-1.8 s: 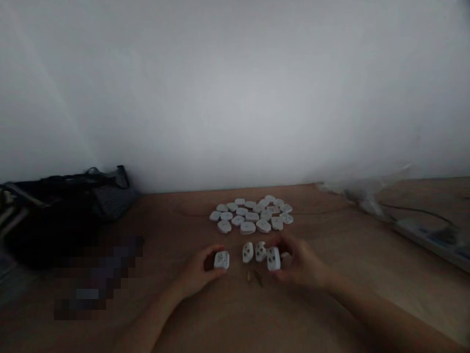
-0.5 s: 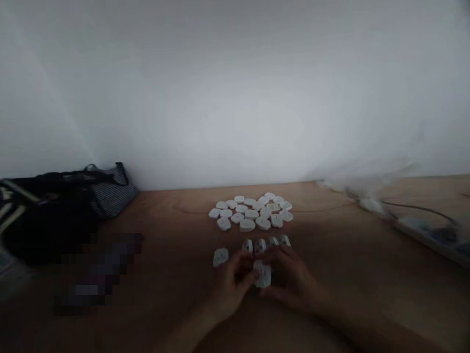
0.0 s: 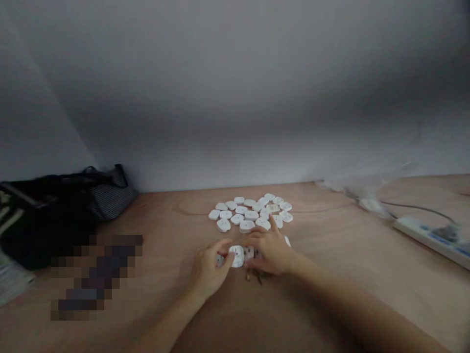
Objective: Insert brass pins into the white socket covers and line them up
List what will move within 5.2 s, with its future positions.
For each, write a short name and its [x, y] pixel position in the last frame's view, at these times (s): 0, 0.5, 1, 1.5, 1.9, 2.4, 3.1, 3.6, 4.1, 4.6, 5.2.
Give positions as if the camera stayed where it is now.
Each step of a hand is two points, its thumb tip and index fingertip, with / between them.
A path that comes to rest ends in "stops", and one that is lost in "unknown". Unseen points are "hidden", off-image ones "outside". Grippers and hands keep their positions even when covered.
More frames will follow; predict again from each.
white socket cover: [249, 253] [263, 259] [279, 266] [284, 265] [285, 269] [281, 274] [271, 279] [275, 276] [270, 277] [273, 278] [272, 274]
left hand: [232, 253]/[231, 242] [234, 251]/[235, 246] [242, 260]/[244, 245] [242, 265]/[245, 248] [242, 266]/[246, 254] [242, 263]/[246, 255] [263, 281]/[264, 287] [245, 279]/[245, 277] [262, 283]/[257, 275] [270, 300]/[276, 277] [259, 284]/[259, 268]
right hand: [246, 266]/[240, 247] [274, 261]/[270, 242] [284, 278]/[274, 256] [287, 279]/[280, 253] [287, 284]/[280, 260] [284, 293]/[281, 263] [271, 301]/[262, 268] [277, 291]/[276, 267] [272, 294]/[269, 271] [279, 294]/[268, 258] [275, 294]/[271, 261]

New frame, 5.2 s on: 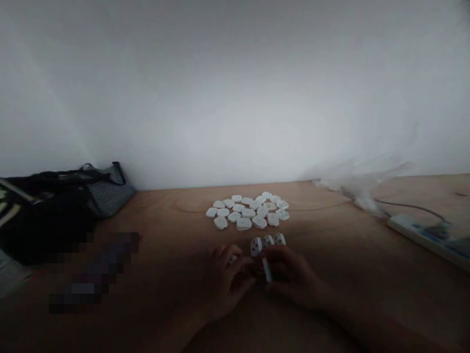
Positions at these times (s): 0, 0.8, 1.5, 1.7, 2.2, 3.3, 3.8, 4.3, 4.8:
white socket cover: [267, 270] [273, 261] [246, 249] stops
white socket cover: [256, 247] [256, 247] [256, 247] [256, 247] [258, 242] [263, 272] [265, 271] [265, 271] [261, 278]
left hand: [254, 279]/[255, 264] [247, 276]/[243, 270] [236, 265]/[238, 243] [239, 267]/[241, 243] [242, 273]/[248, 250] [249, 281]/[255, 269] [247, 276]/[252, 272] [249, 276]/[253, 276] [259, 278]/[258, 281]
right hand: [269, 289]/[266, 258] [275, 274]/[273, 255] [247, 258]/[242, 239] [252, 258]/[246, 233] [260, 251]/[255, 235] [263, 296]/[258, 260] [266, 294]/[266, 252] [267, 291]/[265, 266] [260, 298]/[259, 278]

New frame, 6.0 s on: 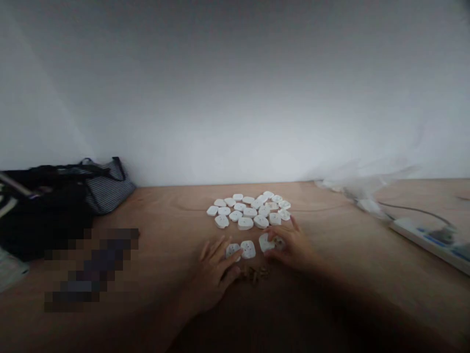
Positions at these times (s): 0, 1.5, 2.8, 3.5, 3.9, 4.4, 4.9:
white socket cover: hidden [292, 247] [292, 237] [277, 243] stops
white socket cover: [280, 242] [280, 242] [280, 242] [289, 242] [289, 242] [299, 242] [287, 267]
left hand: [237, 269]/[243, 251] [280, 303]/[287, 269] [248, 287]/[258, 278] unknown
right hand: [268, 253]/[269, 243] [295, 259]/[290, 237] [292, 247]/[290, 230] [285, 256]/[283, 230] [287, 250]/[292, 239] [297, 249]/[302, 239] [286, 284]/[277, 255]

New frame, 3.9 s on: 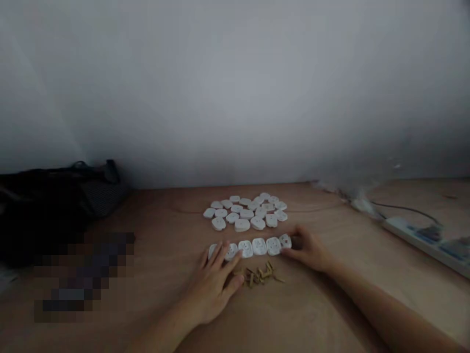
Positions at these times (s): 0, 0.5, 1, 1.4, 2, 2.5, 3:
white socket cover: [286, 242] [295, 242] [283, 267] [283, 262] [294, 240] [288, 245] hidden
right hand: [283, 251]/[288, 240] [293, 250]/[298, 239] [283, 285]/[274, 256] [285, 279]/[276, 251] [294, 247]/[291, 234] [287, 260]/[277, 236] [285, 265]/[274, 241]

